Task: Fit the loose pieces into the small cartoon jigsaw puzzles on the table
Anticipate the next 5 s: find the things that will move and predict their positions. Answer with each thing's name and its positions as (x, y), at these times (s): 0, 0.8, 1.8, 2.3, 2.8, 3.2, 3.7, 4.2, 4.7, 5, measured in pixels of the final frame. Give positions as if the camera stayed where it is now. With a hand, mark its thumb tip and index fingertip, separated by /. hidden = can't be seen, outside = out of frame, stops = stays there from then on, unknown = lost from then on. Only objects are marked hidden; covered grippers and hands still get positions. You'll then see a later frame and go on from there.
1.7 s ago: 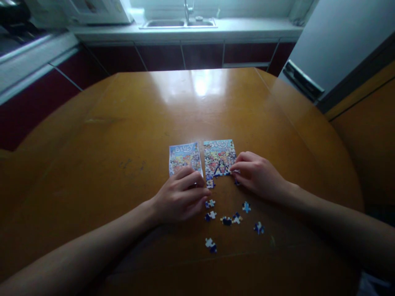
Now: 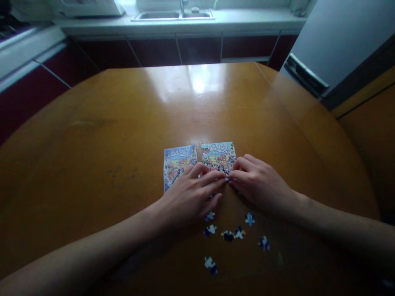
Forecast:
left hand: (221, 195)/(228, 181) (221, 194)/(228, 181) (219, 191)/(228, 181) (221, 190)/(226, 185) (231, 184)/(229, 178) (227, 183)/(226, 180) (226, 183)/(228, 177) (228, 179)/(226, 179) (227, 179)/(226, 179) (232, 176)/(230, 179)
right hand: (233, 180)/(234, 182) (234, 181)/(235, 183) (241, 168)/(239, 171) (243, 185)/(238, 184) stops

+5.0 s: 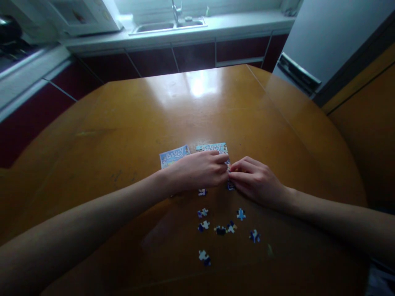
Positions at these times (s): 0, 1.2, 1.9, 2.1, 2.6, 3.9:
left hand: (223, 175)/(222, 178) (227, 173)/(226, 177) (220, 201)/(225, 200) (233, 227)/(232, 215) (224, 187)/(231, 180) (225, 182)/(231, 179)
right hand: (234, 181)/(229, 181) (235, 181)/(229, 181) (233, 180)/(229, 179) (235, 177)/(232, 179) (240, 197)/(232, 191) (229, 183)/(237, 183)

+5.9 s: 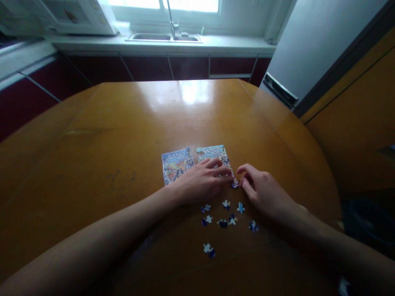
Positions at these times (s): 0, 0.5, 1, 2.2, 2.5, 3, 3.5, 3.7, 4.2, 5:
left hand: (223, 184)/(235, 181) (222, 183)/(235, 181) (221, 178)/(235, 179) (170, 176)/(178, 177) (168, 177)/(176, 178) (171, 177)/(180, 178) (174, 178)/(183, 180) (176, 179)/(185, 181) (179, 179)/(188, 181) (199, 208)/(207, 204)
right hand: (242, 179)/(237, 177) (247, 193)/(235, 188) (242, 191)/(233, 189) (227, 178)/(222, 175) (232, 171)/(222, 170) (230, 170)/(220, 173) (231, 172)/(222, 177) (230, 171)/(222, 175) (247, 146)/(239, 148) (247, 163)/(241, 162)

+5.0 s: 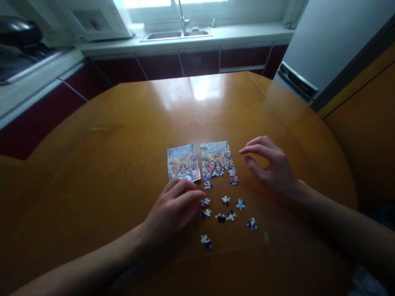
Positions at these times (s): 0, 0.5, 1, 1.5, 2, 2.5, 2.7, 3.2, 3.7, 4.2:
dark blue and white jigsaw piece: (252, 224) (252, 224) (252, 224) (252, 224) (252, 224) (252, 224) (252, 224) (252, 224) (252, 225) (244, 207)
left hand: (198, 202)/(205, 198) (198, 203)/(203, 201) (199, 209)/(199, 208) (199, 205)/(199, 209) (197, 199)/(199, 199) (205, 238)/(206, 227) (204, 242)/(206, 236) (202, 214)/(206, 212) (200, 209)/(203, 207) (205, 198)/(208, 197)
right hand: (247, 160)/(241, 159) (241, 178)/(239, 179) (246, 215)/(250, 210) (245, 211)/(253, 207) (244, 189)/(251, 194) (243, 187)/(247, 192) (242, 186)/(247, 191) (244, 186)/(245, 189) (257, 225)/(258, 231) (248, 213)/(244, 206)

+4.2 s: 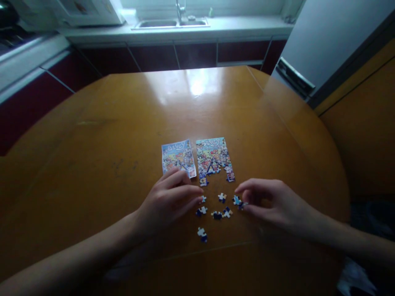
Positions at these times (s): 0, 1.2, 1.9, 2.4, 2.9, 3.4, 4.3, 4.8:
dark blue and white jigsaw piece: (240, 204) (224, 177) (224, 178) (223, 179) (224, 181) (223, 177) (221, 169) (222, 169)
left hand: (201, 195)/(204, 195) (219, 180)/(219, 176) (220, 184)/(224, 175) (220, 188)/(218, 187) (220, 186)/(221, 181) (220, 182)/(220, 178) (216, 182)/(220, 173) (216, 181)/(222, 171)
right hand: (245, 210)/(241, 203) (229, 187)/(229, 179) (232, 187)/(226, 176) (228, 185)/(227, 180) (227, 184)/(226, 180) (231, 183)/(227, 180) (227, 172)/(224, 173) (229, 174)/(224, 173)

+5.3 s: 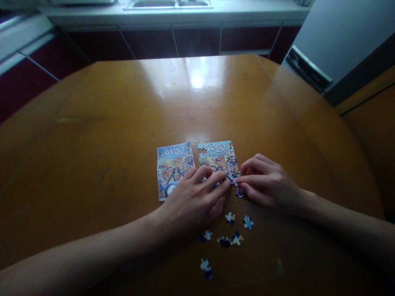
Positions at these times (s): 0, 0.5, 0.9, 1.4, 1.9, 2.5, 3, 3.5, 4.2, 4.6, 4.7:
left hand: (224, 197)/(232, 184) (223, 197)/(232, 185) (222, 190)/(233, 181) (187, 160)/(196, 160) (166, 184)/(175, 184) (172, 184)/(170, 162) (165, 181)/(166, 161) (148, 168)/(154, 160) (150, 170)/(155, 162) (160, 176)/(164, 170) (165, 181)/(169, 175)
right hand: (245, 187)/(238, 186) (244, 187)/(238, 189) (245, 183)/(239, 183) (239, 189)/(233, 187) (239, 185)/(233, 188) (251, 167)/(244, 168) (260, 153)/(252, 154) (260, 153)/(253, 156) (257, 154)/(250, 158) stops

